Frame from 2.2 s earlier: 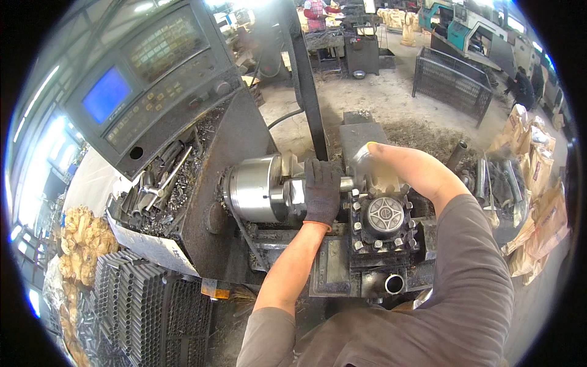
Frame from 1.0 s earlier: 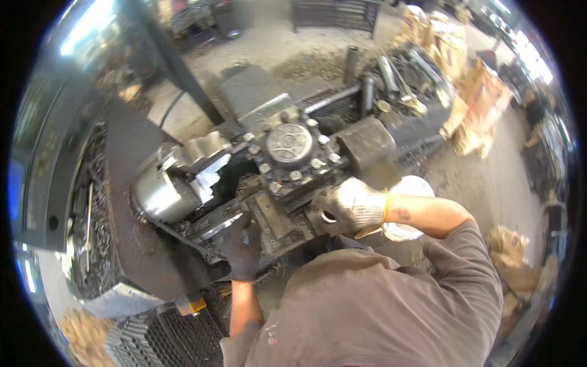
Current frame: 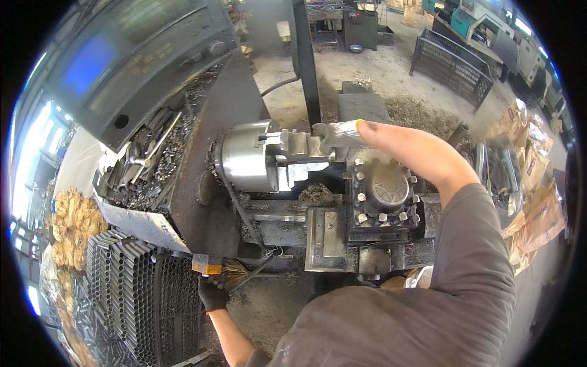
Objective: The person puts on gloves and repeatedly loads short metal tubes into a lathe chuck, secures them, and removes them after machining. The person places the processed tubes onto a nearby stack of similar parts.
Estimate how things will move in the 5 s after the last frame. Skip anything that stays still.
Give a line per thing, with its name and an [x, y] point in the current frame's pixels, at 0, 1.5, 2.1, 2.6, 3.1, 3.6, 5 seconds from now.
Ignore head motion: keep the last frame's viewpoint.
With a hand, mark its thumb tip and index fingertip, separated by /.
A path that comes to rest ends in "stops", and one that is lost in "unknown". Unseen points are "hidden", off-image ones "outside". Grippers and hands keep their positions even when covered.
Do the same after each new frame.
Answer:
left hand: [201, 275]/[209, 273] [286, 325]/[281, 323] outside outside outside outside outside
right hand: [332, 156]/[321, 140] [314, 302]/[305, 299] [305, 286]/[307, 281] [245, 313]/[245, 311] [245, 349]/[247, 346] outside unknown

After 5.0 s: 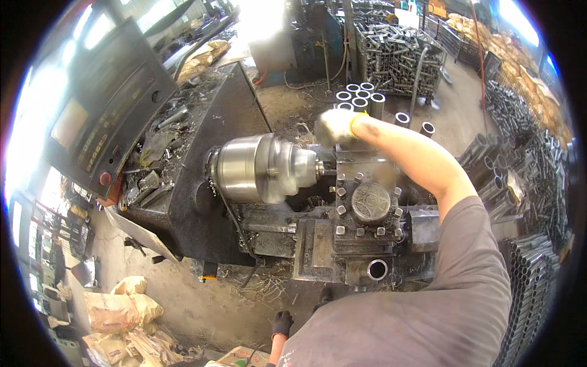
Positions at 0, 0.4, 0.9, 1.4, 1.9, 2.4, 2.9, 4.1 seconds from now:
short steel tube: [321, 168] [324, 165] [363, 162] hidden hidden hidden hidden hidden
short steel tube: [372, 271] [372, 271] [372, 271] [372, 271] [353, 174] [346, 166] [337, 170] [323, 155]
left hand: [287, 313]/[288, 313] [297, 332]/[294, 329] [293, 324]/[292, 319] [283, 314]/[282, 311] [285, 317]/[283, 313] [276, 318]/[275, 315] [204, 287]/[214, 288] [138, 174]/[122, 163]
right hand: [325, 144]/[325, 141] [333, 183]/[332, 177] [386, 171]/[386, 166] [392, 268]/[391, 250] [392, 185]/[389, 170] [376, 174]/[377, 166] [358, 176]/[359, 167] [419, 146]/[423, 140]

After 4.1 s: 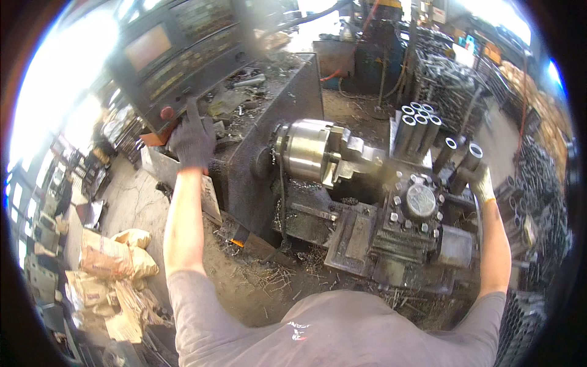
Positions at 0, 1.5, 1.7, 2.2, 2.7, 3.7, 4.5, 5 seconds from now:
short steel tube: [466, 169] outside outside outside outside stops
left hand: [203, 120]/[188, 105] outside outside outside outside outside outside outside
right hand: [461, 170]/[464, 166] outside outside outside unknown

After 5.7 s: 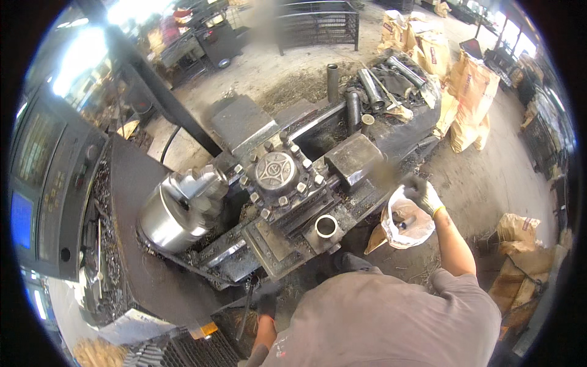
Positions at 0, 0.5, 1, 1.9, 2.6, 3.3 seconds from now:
short steel tube: [324, 230] [311, 238] [249, 144] [221, 174] stops
left hand: [275, 297]/[271, 295] [303, 317]/[299, 313] [287, 313]/[285, 310] [212, 338]/[219, 334] [133, 245]/[111, 238] [262, 298]/[255, 298]
right hand: [404, 192]/[405, 182] [313, 240]/[309, 227] [279, 135]/[275, 127] [231, 176]/[218, 168] [411, 159]/[414, 153] [380, 229]/[380, 228]

